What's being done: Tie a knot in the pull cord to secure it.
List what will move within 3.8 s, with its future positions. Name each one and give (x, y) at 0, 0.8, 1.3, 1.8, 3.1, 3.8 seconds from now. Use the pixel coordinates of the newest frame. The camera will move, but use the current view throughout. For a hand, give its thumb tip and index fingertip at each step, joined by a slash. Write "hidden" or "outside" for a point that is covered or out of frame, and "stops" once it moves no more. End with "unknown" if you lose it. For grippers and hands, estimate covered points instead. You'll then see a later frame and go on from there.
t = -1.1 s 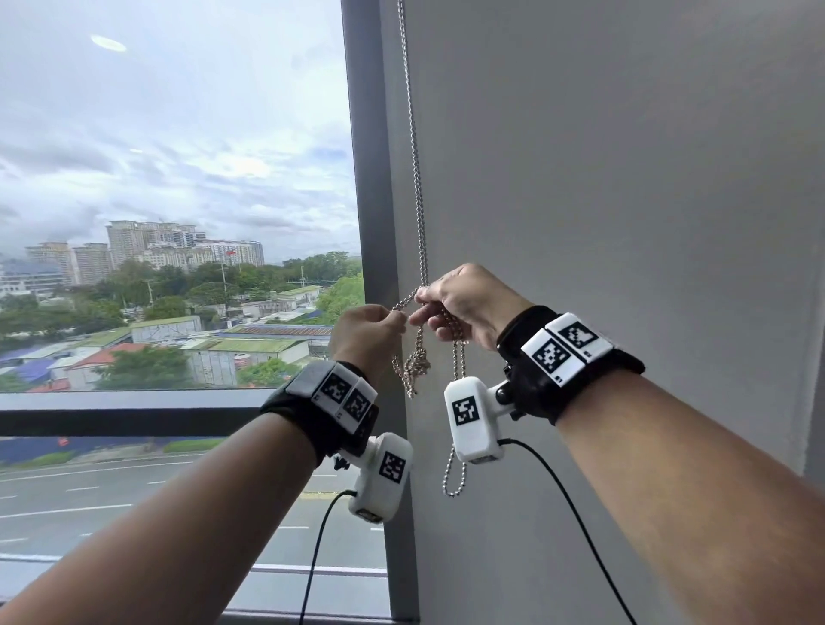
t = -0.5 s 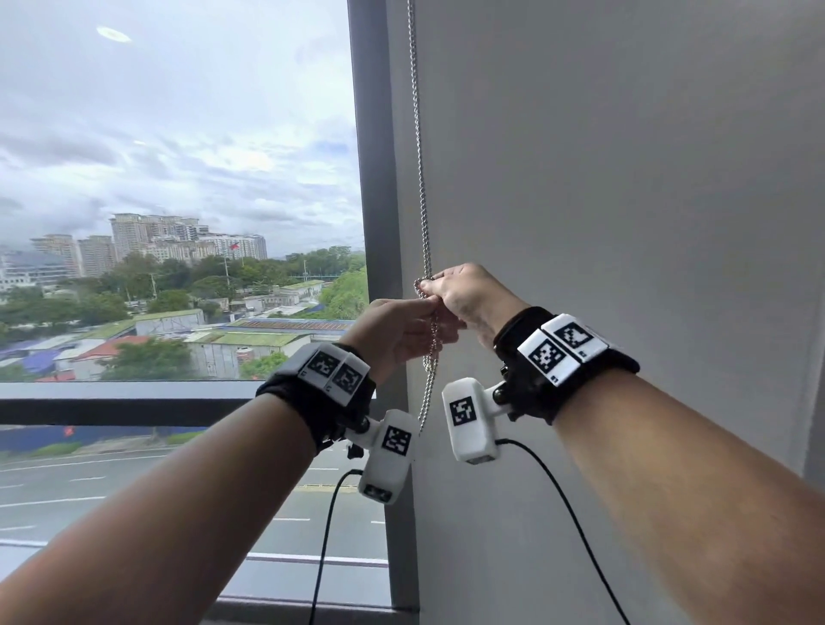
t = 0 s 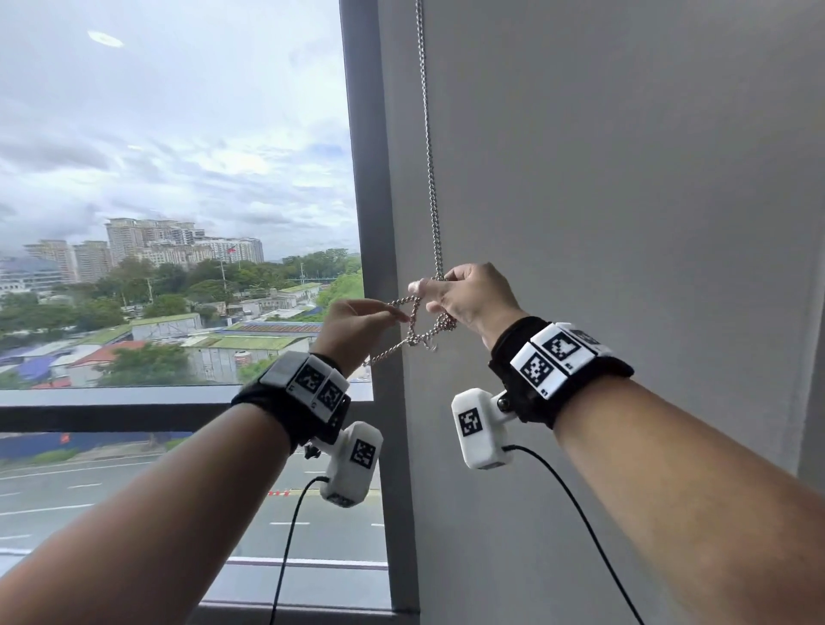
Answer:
metal beaded pull cord: (428, 316) (419, 342) (424, 348) (422, 354) (414, 355) (407, 361)
left hand: (394, 315)/(406, 317) (398, 352)/(404, 355) (413, 351)/(418, 364) (412, 353)/(418, 362) (417, 385)/(427, 404) (403, 390)/(410, 406)
right hand: (410, 283)/(433, 299) (408, 306)/(421, 328) (407, 318)/(420, 341) (408, 317)/(412, 336) (406, 360)/(402, 343) (401, 362)/(405, 342)

